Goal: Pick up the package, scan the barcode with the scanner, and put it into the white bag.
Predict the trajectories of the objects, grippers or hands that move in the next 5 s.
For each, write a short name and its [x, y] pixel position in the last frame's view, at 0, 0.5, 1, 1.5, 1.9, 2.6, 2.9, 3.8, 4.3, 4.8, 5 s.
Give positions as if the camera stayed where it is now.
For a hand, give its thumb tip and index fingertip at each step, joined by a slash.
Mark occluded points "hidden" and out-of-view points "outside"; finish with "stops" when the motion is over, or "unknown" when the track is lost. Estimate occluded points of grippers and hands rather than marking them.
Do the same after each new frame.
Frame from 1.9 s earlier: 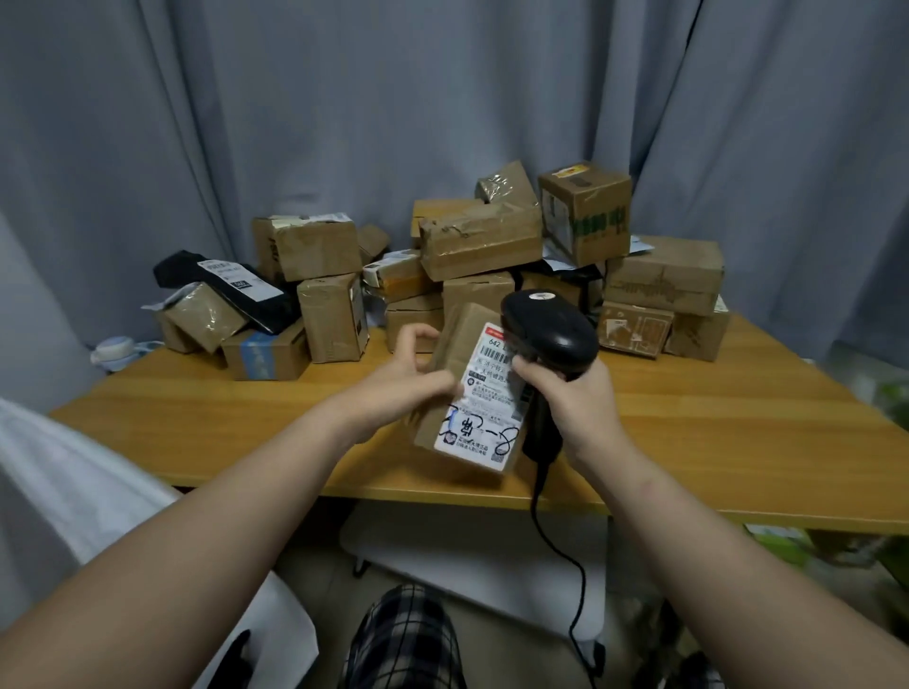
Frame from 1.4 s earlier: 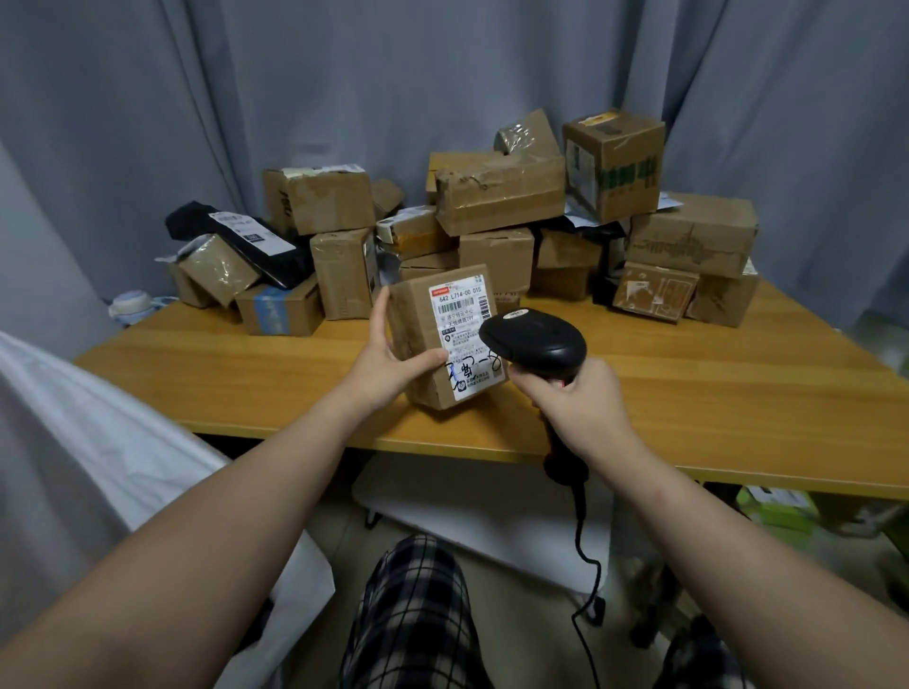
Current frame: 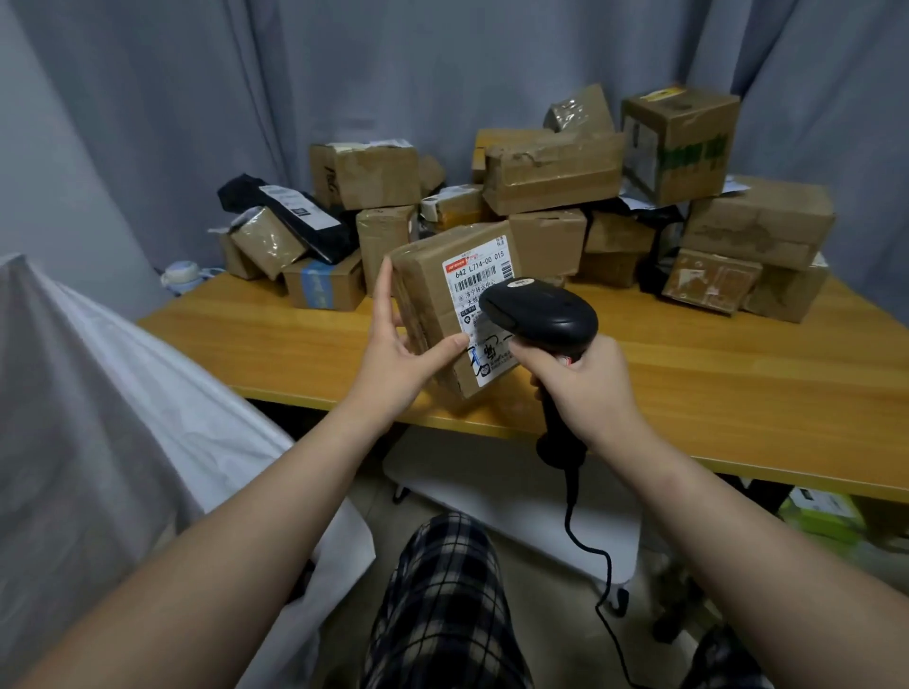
black barcode scanner: [548, 335] [267, 454] [254, 475] [372, 382] [585, 302] [650, 275] [641, 272] [596, 349] [611, 359] [593, 345] [590, 358]
small box with red-marked label: [457, 308] [83, 476] [141, 517] [129, 552] hidden hidden hidden hidden hidden hidden hidden
flat worn cardboard box: [554, 172] [554, 172] [554, 172] [554, 172] [554, 172] [551, 183] [541, 145] [519, 334] [514, 327] [478, 314] [477, 310]
left hand: [463, 339]/[386, 256] [144, 517]/outside [175, 521]/[153, 488] [293, 393]/[287, 369] [482, 298]/[475, 263] [518, 136]/[497, 174] [509, 155]/[470, 158] [497, 322]/[466, 318] [501, 322]/[474, 337] [498, 339]/[444, 316] [490, 338]/[451, 314]
right hand: [506, 344]/[515, 337] [249, 483]/[284, 487] [238, 494]/[263, 494] [348, 389]/[367, 401] [559, 284]/[564, 301] [628, 249]/[622, 274] [618, 245]/[614, 267] [556, 336]/[562, 335] [574, 384]/[581, 372] [546, 350]/[564, 360] [546, 364]/[559, 374]

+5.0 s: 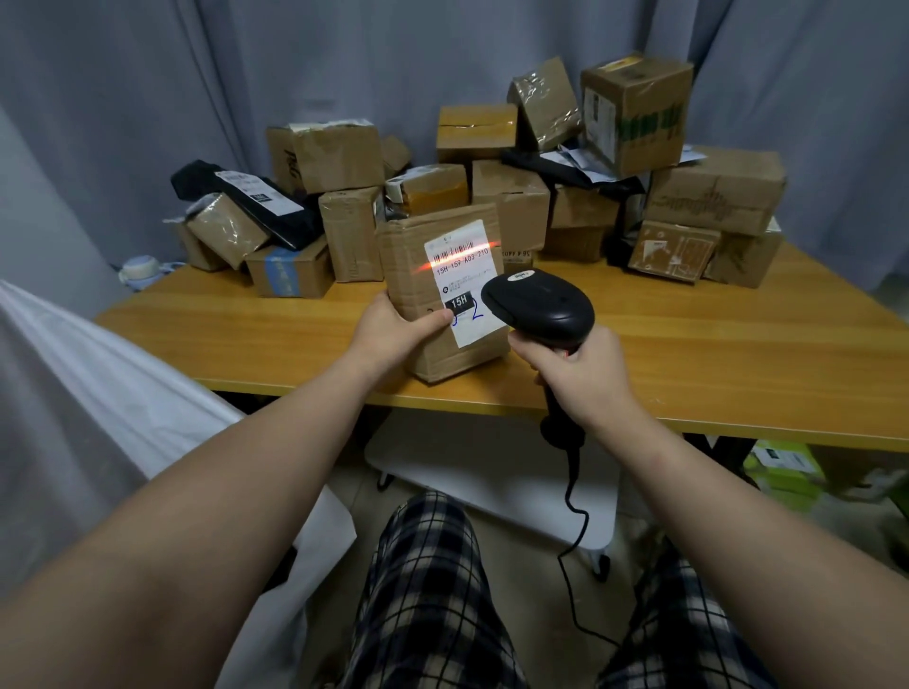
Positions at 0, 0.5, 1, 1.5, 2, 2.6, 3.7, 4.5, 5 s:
black barcode scanner: [548, 327] [557, 324] [542, 314] [299, 401] [206, 479] [239, 478] [621, 306] [620, 316] [618, 337]
flat worn cardboard box: [445, 291] [444, 290] [436, 270] [136, 409] [125, 478] [91, 571] hidden hidden hidden
long cardboard box with white and pale yellow label: [511, 202] [511, 202] [511, 202] [511, 202] [511, 202] [511, 202] [511, 202] [456, 206] [488, 290]
left hand: [453, 315]/[414, 294] [453, 311]/[411, 290] [445, 297]/[393, 275] [142, 455]/[86, 432] [131, 524]/[24, 492] [148, 532]/[120, 510] [499, 256]/[529, 177] [439, 259]/[374, 195] [420, 305]/[375, 266]
right hand: [505, 335]/[519, 345] [518, 338]/[534, 351] [500, 324]/[508, 319] [266, 435]/[299, 430] [193, 505]/[224, 498] [229, 502]/[253, 497] [615, 276]/[596, 298] [612, 282]/[596, 303] [607, 306]/[595, 327]

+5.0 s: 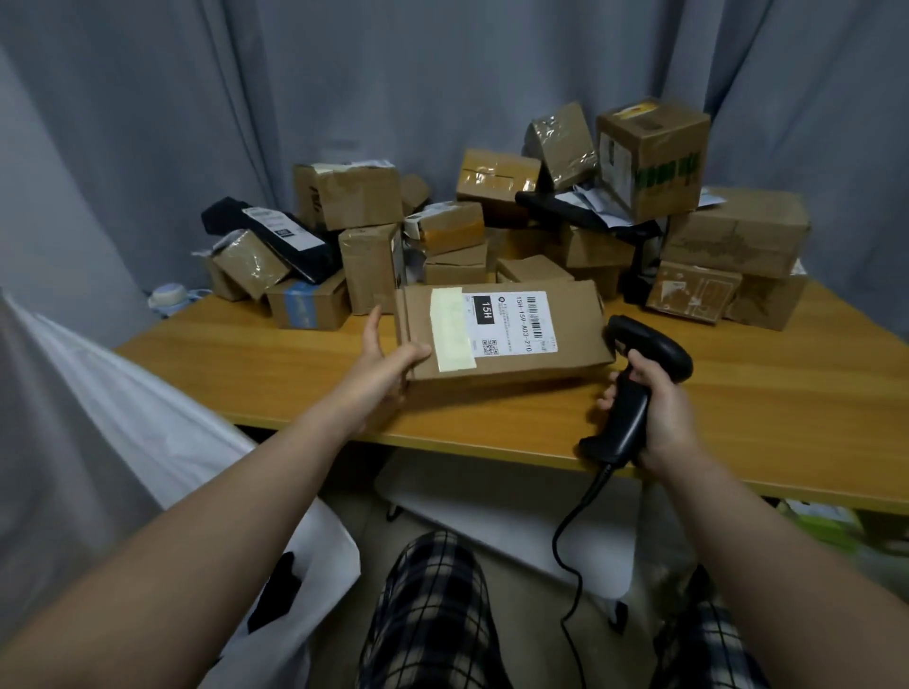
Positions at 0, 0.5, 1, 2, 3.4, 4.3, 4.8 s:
black barcode scanner: [635, 384] [628, 383] [613, 386] [549, 350] [219, 488] [271, 489] [218, 372]
long cardboard box with white and pale yellow label: [501, 331] [521, 364] [522, 290] [465, 292] [121, 441] [85, 577] [52, 543]
left hand: [432, 346]/[390, 305] [530, 359]/[507, 302] [520, 326]/[482, 237] [484, 340]/[408, 274] [182, 530]/[74, 479] [67, 624]/[50, 554] [116, 550]/[50, 492]
right hand: [623, 352]/[611, 372] [616, 355]/[607, 362] [591, 374]/[592, 387] [513, 361]/[550, 394] [188, 535]/[205, 514] [281, 509]/[289, 508] [207, 392]/[227, 398]

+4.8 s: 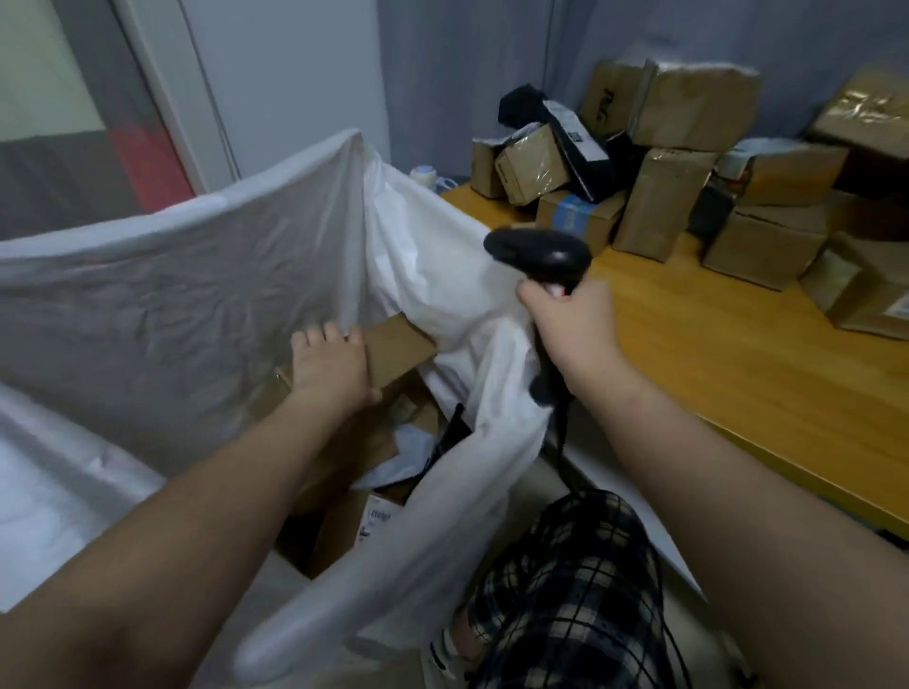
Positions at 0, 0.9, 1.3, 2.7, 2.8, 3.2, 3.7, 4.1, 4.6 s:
black barcode scanner: [544, 273] [581, 339] [838, 346] outside outside outside outside outside outside
long cardboard box with white and pale yellow label: [355, 367] [410, 469] stops
small cardboard box with two white labels: [862, 283] [862, 283] [862, 283] [802, 344] [837, 355] [863, 366] [804, 336] [753, 331] [760, 327]
left hand: [384, 391]/[350, 324] [482, 356]/[467, 339] [678, 325]/[665, 301] outside/[899, 326] outside outside [870, 308]/[839, 294] [813, 310]/[809, 299] [815, 306]/[809, 297]
right hand: [522, 289]/[546, 303] [563, 355]/[593, 370] [799, 325]/[797, 344] outside outside outside outside [908, 437]/outside [901, 443]/outside

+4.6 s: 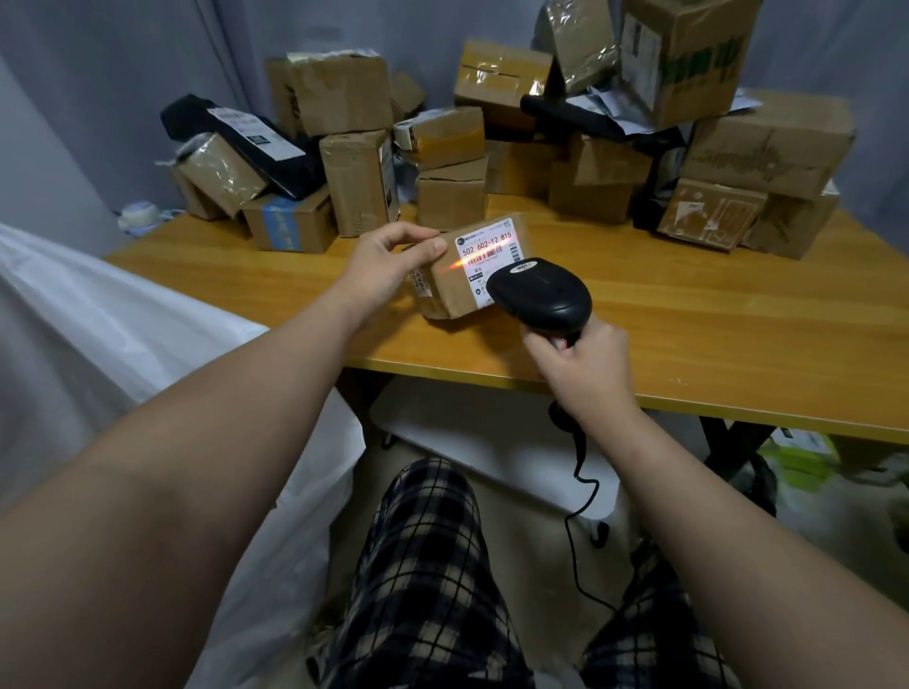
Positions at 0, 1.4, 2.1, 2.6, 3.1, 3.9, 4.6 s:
black barcode scanner: [547, 310] [561, 334] [484, 315] [174, 416] [220, 429] [550, 269] [555, 259]
small cardboard box with two white labels: [470, 267] [470, 264] [404, 258] [71, 417] [149, 476] hidden hidden
plain cardboard box: [453, 193] [453, 193] [453, 193] [453, 193] [453, 193] [453, 193] [460, 176]
left hand: [445, 242]/[444, 235] [439, 238]/[439, 235] [356, 247]/[349, 233] [42, 432]/[17, 414] [189, 489]/[173, 462] [410, 262]/[406, 240] [490, 190]/[443, 166]
right hand: [526, 328]/[556, 351] [543, 361]/[577, 383] [464, 348]/[502, 367] [177, 437]/[202, 442] [222, 448]/[242, 446] [535, 242]/[527, 265] [544, 234]/[529, 258]

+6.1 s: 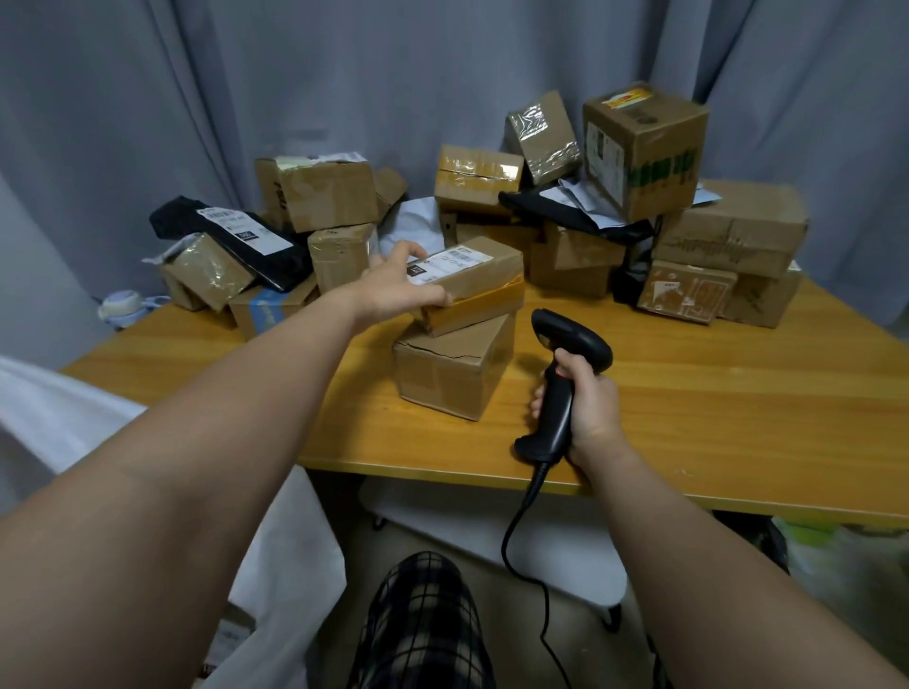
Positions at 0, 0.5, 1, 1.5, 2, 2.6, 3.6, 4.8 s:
black barcode scanner: [562, 374] [568, 370] [581, 331] [552, 354] [542, 363] [547, 371] [557, 393] [214, 521]
small box with orange tape and 122 label: [466, 283] [470, 267] [499, 287] [452, 280] [452, 279] [449, 279] [448, 278] [86, 483]
left hand: [458, 299]/[433, 259] [485, 340]/[400, 241] [472, 323]/[439, 305] [453, 327]/[396, 264] [450, 323]/[392, 264] [449, 324]/[393, 265] [448, 326]/[390, 265] [99, 544]/[32, 530]
right hand: [552, 352]/[543, 369] [549, 343]/[542, 351] [533, 325]/[537, 307] [520, 371]/[538, 393] [510, 379]/[520, 403] [514, 386]/[526, 409] [522, 415]/[535, 437] [195, 562]/[210, 557]

